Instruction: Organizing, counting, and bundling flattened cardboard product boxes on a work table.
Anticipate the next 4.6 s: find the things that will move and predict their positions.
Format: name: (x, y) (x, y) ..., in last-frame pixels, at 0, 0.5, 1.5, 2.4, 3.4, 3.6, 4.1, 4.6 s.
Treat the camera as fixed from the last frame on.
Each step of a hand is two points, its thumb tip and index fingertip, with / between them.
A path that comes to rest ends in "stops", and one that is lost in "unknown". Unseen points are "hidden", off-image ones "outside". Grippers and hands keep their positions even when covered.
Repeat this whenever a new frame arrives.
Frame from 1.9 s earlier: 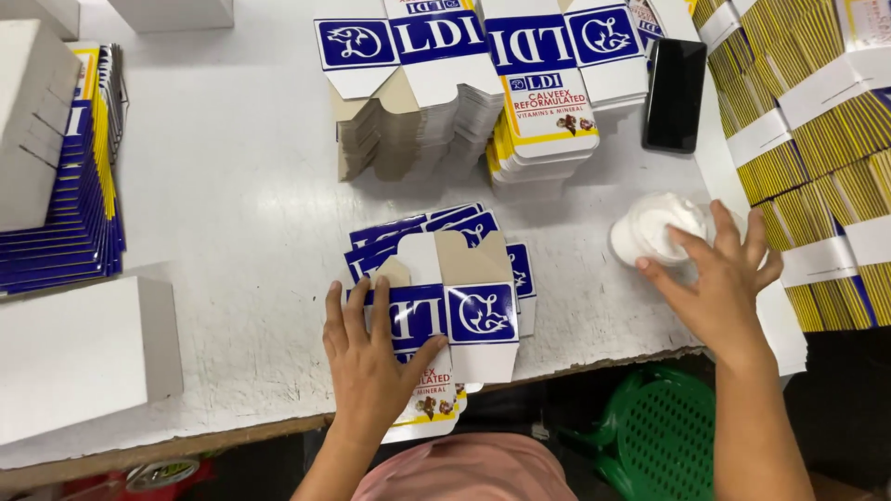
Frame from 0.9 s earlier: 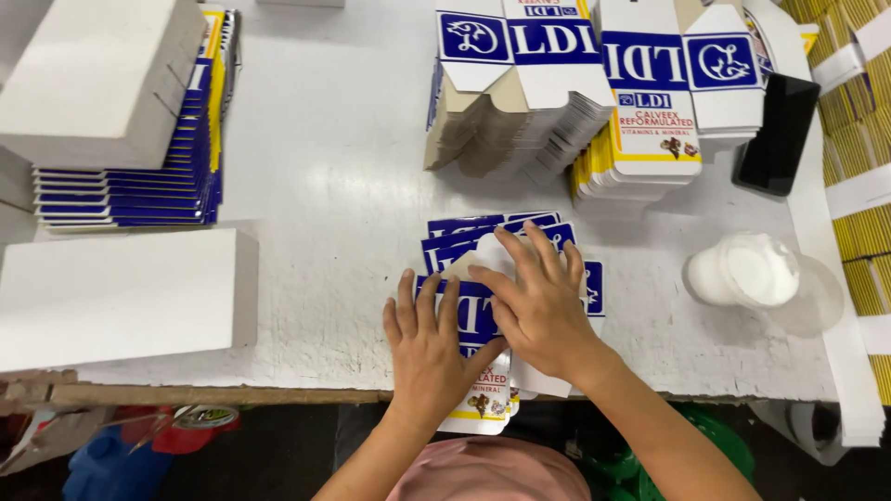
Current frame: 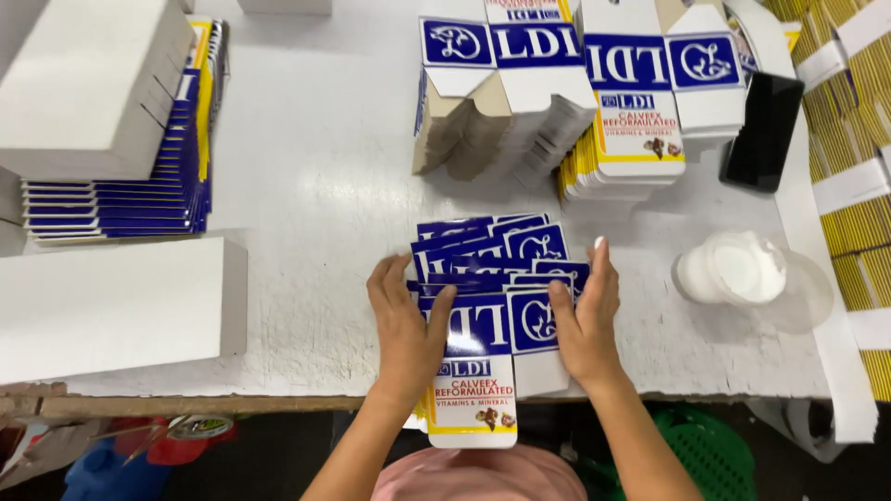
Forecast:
flattened blue and white LDI box: (657, 86) (657, 86) (650, 162) (484, 341) (483, 327) stops
left hand: (450, 285)/(422, 263) (493, 332)/(513, 304) (485, 330)/(477, 265) (439, 289)/(445, 272) (486, 324)/(434, 276) (482, 321)/(437, 283) (452, 278)/(442, 280) (509, 328)/(522, 293)
right hand: (553, 281)/(593, 237) (544, 254)/(608, 201) (600, 286)/(693, 164) (529, 305)/(541, 252) (478, 298)/(457, 267) (529, 300)/(531, 264) (553, 280)/(556, 246) (600, 159)/(678, 105)

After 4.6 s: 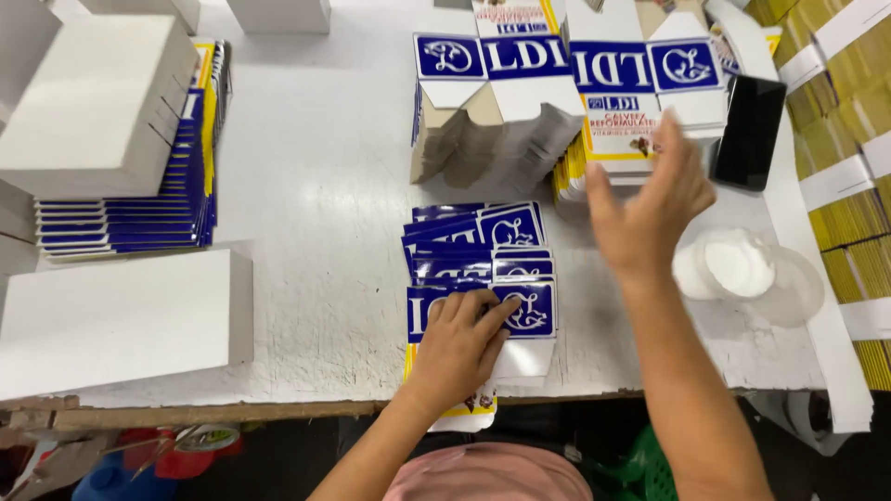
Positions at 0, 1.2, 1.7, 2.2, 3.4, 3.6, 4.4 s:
flattened blue and white LDI box: (477, 342) (451, 383) hidden hidden hidden hidden hidden
flattened blue and white LDI box: (639, 89) (520, 300) (486, 357) (482, 374) (490, 340) (492, 342) (486, 348)
left hand: (505, 337)/(517, 303) (484, 324)/(464, 310) (409, 289)/(433, 275) (431, 284)/(448, 314) (499, 339)/(444, 282) (497, 340)/(443, 284) (490, 333)/(438, 291)
right hand: (587, 173)/(656, 122) (578, 262)/(611, 192) (556, 320)/(601, 222) (535, 324)/(533, 289) (571, 283)/(560, 259) (561, 284)/(550, 255) (531, 311)/(551, 258)

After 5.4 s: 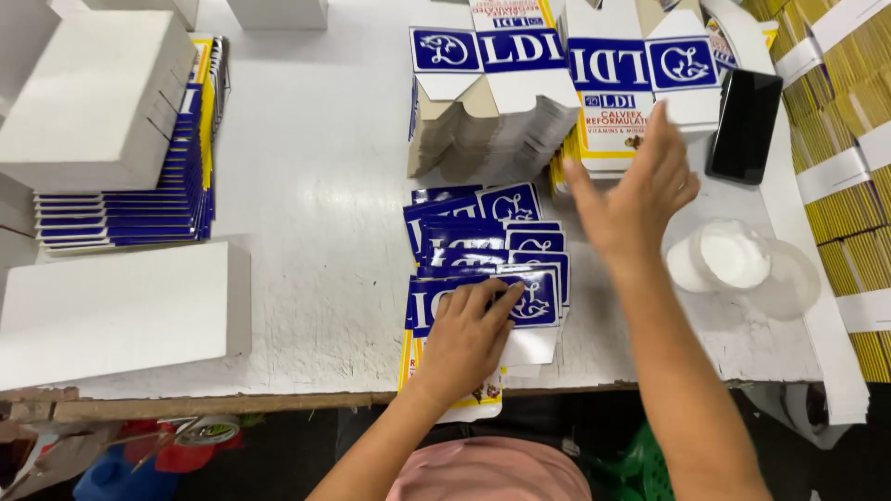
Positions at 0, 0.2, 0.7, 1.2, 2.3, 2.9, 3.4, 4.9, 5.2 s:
flattened blue and white LDI box: (486, 334) (482, 335) (424, 385) (424, 385) hidden hidden hidden hidden hidden
flattened blue and white LDI box: (638, 88) (643, 85) (488, 289) (489, 350) (484, 325) (488, 332) (481, 323) (482, 333) (480, 337)
flattened blue and white LDI box: hidden hidden (635, 87) (635, 87) (635, 87) (635, 87) (635, 87) (642, 85) (631, 161)
left hand: (508, 325)/(519, 287) (509, 327)/(519, 287) (448, 287)/(458, 283) (438, 276)/(452, 276) (486, 329)/(438, 264) (488, 331)/(438, 269) (491, 330)/(437, 273) (506, 325)/(520, 287) (498, 331)/(483, 267)
right hand: (569, 171)/(660, 110) (596, 144)/(701, 68) (540, 327)/(558, 249) (529, 312)/(530, 258) (683, 286)/(713, 263) (574, 277)/(569, 251) (485, 296)/(467, 266) (594, 151)/(705, 75) (599, 267)/(684, 176)

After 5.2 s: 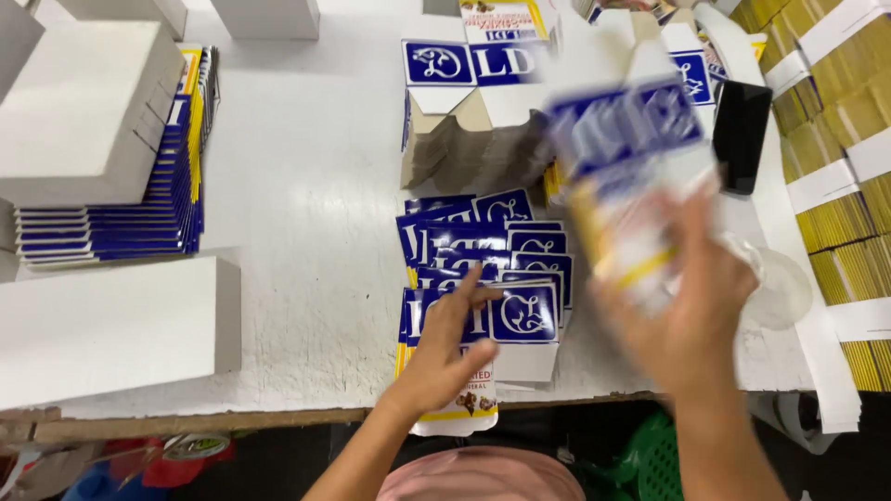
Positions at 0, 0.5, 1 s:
flattened blue and white LDI box: (635, 174) (482, 359) (493, 339)
left hand: (499, 342)/(483, 276) (422, 304)/(449, 274) (458, 303)/(429, 261)
right hand: (601, 278)/(687, 187) (549, 323)/(576, 240) (541, 302)/(579, 229)

